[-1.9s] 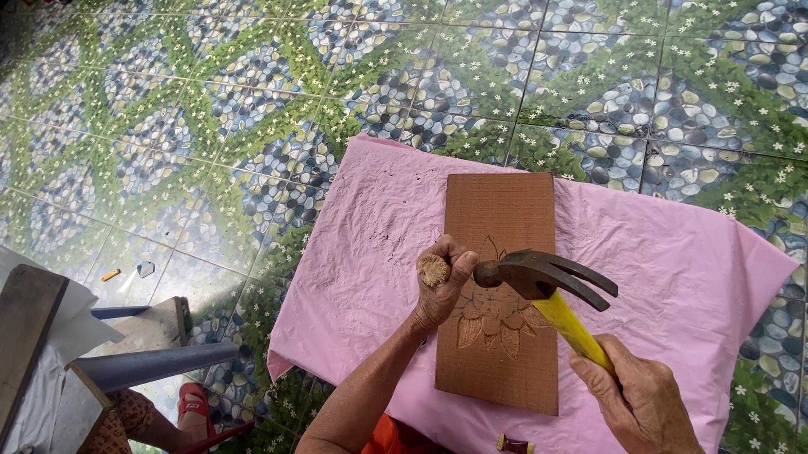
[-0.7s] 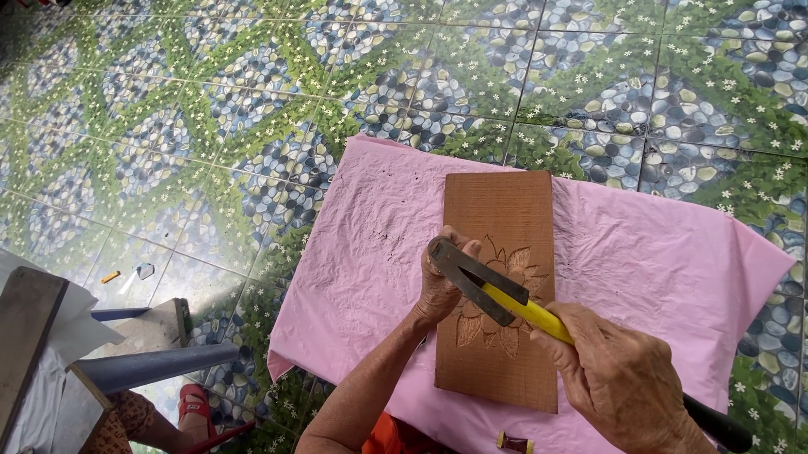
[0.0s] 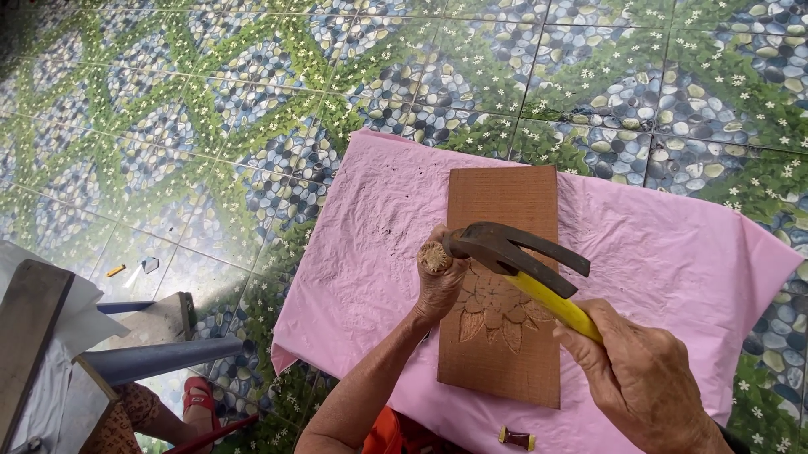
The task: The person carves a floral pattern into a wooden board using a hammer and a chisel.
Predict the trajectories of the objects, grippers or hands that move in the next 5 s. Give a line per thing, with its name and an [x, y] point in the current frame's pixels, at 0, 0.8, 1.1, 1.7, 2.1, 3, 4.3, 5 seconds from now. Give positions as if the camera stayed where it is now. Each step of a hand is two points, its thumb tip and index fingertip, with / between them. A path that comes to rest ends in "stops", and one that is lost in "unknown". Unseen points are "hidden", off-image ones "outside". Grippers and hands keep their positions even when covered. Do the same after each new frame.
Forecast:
claw hammer with yellow and black handle: [549, 298] [554, 306] [553, 307] [536, 306] [538, 306] [560, 301] [540, 316] [552, 313]
left hand: [472, 254]/[464, 243] [464, 248]/[454, 257] [467, 250]/[456, 257] [483, 247]/[472, 253] [487, 250]/[476, 246] [466, 245]/[455, 255] [482, 255]/[472, 254] [482, 258]/[470, 252]
right hand: [562, 337]/[568, 316] [571, 348]/[576, 333] [570, 350]/[575, 334] [552, 336]/[561, 308] [557, 335]/[566, 309] [573, 347]/[579, 333] [553, 347]/[559, 325] [561, 344]/[571, 321]

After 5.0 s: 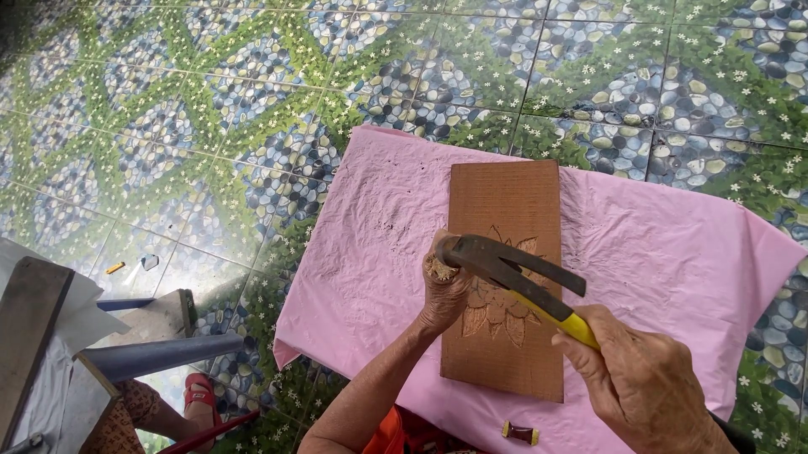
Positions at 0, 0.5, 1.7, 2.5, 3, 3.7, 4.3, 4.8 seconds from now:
claw hammer with yellow and black handle: [552, 311] [564, 307] [551, 317] [565, 311] [582, 312] [597, 320] [607, 312] [611, 315]
wooden-handled chisel: [441, 270] [437, 272] [437, 273] [451, 264] [453, 256] [430, 292] [440, 292] [433, 288]
left hand: [482, 257]/[470, 251] [474, 255]/[461, 257] [480, 263]/[460, 260] [486, 256]/[483, 259] [490, 251]/[477, 249] [431, 296]/[434, 274] [451, 296]/[456, 267] [456, 298]/[457, 265]
right hand: [562, 343]/[571, 319] [575, 348]/[580, 331] [566, 356]/[571, 346] [575, 344]/[590, 327] [588, 351]/[597, 327] [572, 351]/[573, 342] [583, 336]/[579, 313] [587, 341]/[583, 324]

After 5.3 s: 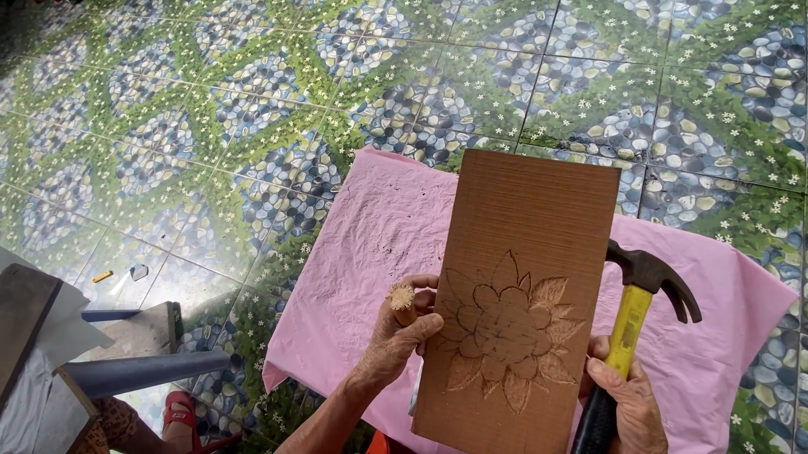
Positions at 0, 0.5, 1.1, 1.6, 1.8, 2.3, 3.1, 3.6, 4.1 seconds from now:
claw hammer with yellow and black handle: [624, 338] [665, 334] [628, 306] [626, 290] [625, 293] [621, 326] [599, 341] stops
wooden-handled chisel: [405, 311] [439, 333] [461, 349] [448, 331] [429, 298] [468, 288] [462, 277] [461, 279] [472, 278]
wooden board with flower carving: [519, 300] [548, 312] [547, 325] [548, 314] stops
left hand: [439, 319]/[441, 281] [469, 339]/[469, 299] [482, 366]/[488, 335] [477, 342]/[477, 334] [475, 303]/[453, 291] [498, 272]/[480, 287] [448, 239]/[447, 255] [435, 244]/[437, 262] [483, 256]/[475, 271]
right hand: [592, 369]/[596, 349] [617, 364]/[628, 346] [600, 324]/[608, 308] [599, 309]/[605, 294] [585, 311]/[601, 297] [611, 342]/[601, 342] [588, 354]/[580, 353] stops

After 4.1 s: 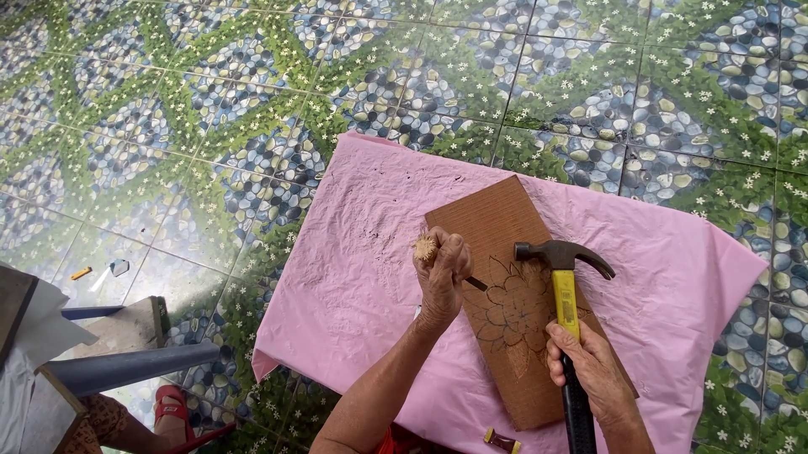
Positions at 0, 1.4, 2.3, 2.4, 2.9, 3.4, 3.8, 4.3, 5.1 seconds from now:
claw hammer with yellow and black handle: [568, 318] [571, 316] [568, 315] [568, 316] [569, 315] [564, 315] [593, 315] [582, 333] [585, 354]
wooden-handled chisel: [447, 262] [461, 269] [430, 273] [430, 273] [431, 273] [453, 279] [465, 273] [465, 270] [428, 265]
left hand: [457, 240]/[450, 255] [490, 254]/[478, 259] [403, 244]/[408, 262] [400, 245]/[408, 262] [418, 247]/[419, 262] [480, 263]/[471, 277] [498, 257]/[490, 269] [500, 267]/[488, 269] [406, 234]/[403, 250]
right hand: [556, 330]/[550, 332] [557, 326]/[552, 329] [556, 326]/[551, 326] [556, 326]/[552, 327] [557, 327]/[551, 327] [551, 327]/[546, 327] [572, 347]/[578, 326] [566, 374]/[577, 339] [574, 395]/[578, 373]

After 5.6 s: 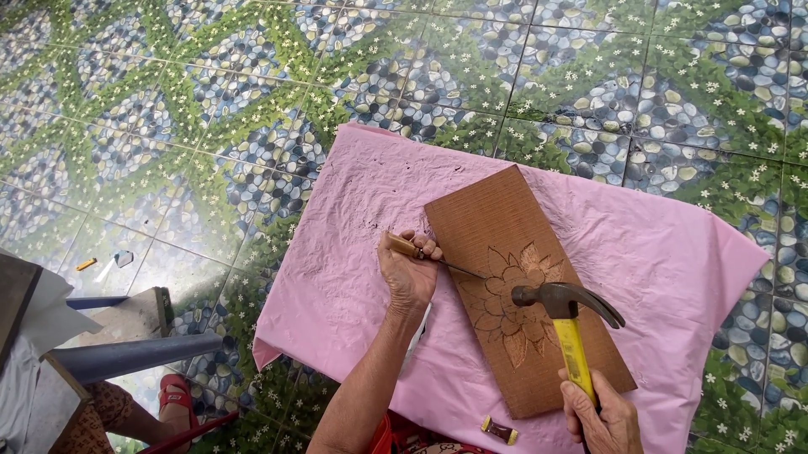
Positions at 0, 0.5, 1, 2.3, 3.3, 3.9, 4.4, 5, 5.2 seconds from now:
claw hammer with yellow and black handle: [574, 354] [575, 355] [576, 355] [575, 355] [575, 354] [576, 353] [577, 341] [601, 383] [572, 362]
wooden-handled chisel: [429, 257] [430, 256] [430, 255] [441, 265] [443, 268] [443, 267] [458, 271] [481, 281] [480, 286]
left hand: [385, 233]/[405, 233] [389, 233]/[406, 234] [387, 231]/[404, 232] [449, 240]/[444, 258] [457, 243]/[447, 261] [462, 245]/[454, 262] [490, 254]/[480, 262] [521, 274]/[507, 270] [520, 269]/[505, 277]
right hand: [567, 389]/[560, 375] [568, 385]/[558, 374] [569, 383]/[560, 374] [566, 381]/[557, 373] [567, 380]/[558, 373] [567, 379]/[558, 371] [564, 382]/[574, 353] [582, 395]/[604, 361] [581, 392]/[592, 355]

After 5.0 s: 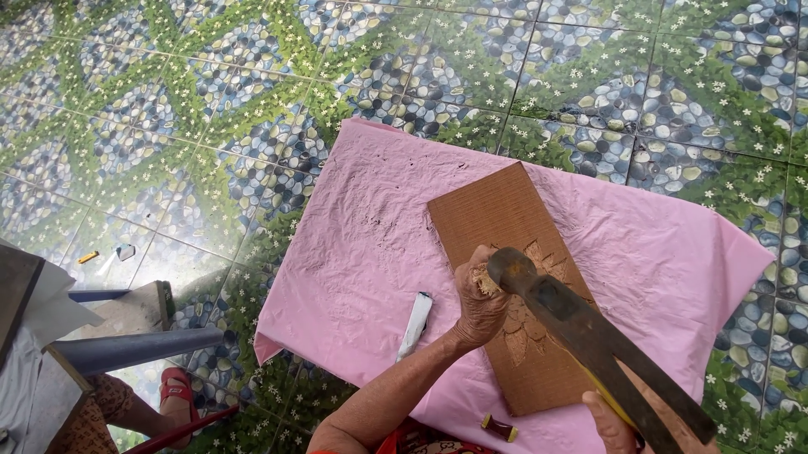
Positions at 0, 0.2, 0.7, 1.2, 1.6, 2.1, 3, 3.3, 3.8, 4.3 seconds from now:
claw hammer with yellow and black handle: [606, 385] [576, 363] [581, 351] [620, 356] [615, 362] [608, 360] [603, 361] [601, 358] [578, 361] [594, 350]
wooden-handled chisel: [486, 280] [486, 285] [483, 285] [456, 265] [464, 256] [463, 260] [460, 266] [472, 272] [486, 283] [488, 282]
left hand: [527, 274]/[513, 269] [526, 269]/[511, 276] [520, 267]/[508, 275] [488, 250]/[474, 263] [495, 240]/[489, 252] [496, 245]/[480, 259] [494, 252]/[480, 264] [506, 258]/[493, 265] [527, 266]/[512, 272] [522, 263]/[505, 271]
right hand: [586, 396]/[609, 362] [585, 393]/[596, 356] [587, 393]/[603, 363] [609, 396]/[600, 381] [603, 399]/[595, 384] [594, 397]/[591, 381] [590, 401]/[587, 387] [589, 399]/[587, 381] [593, 397]/[614, 362] [599, 390]/[616, 370]

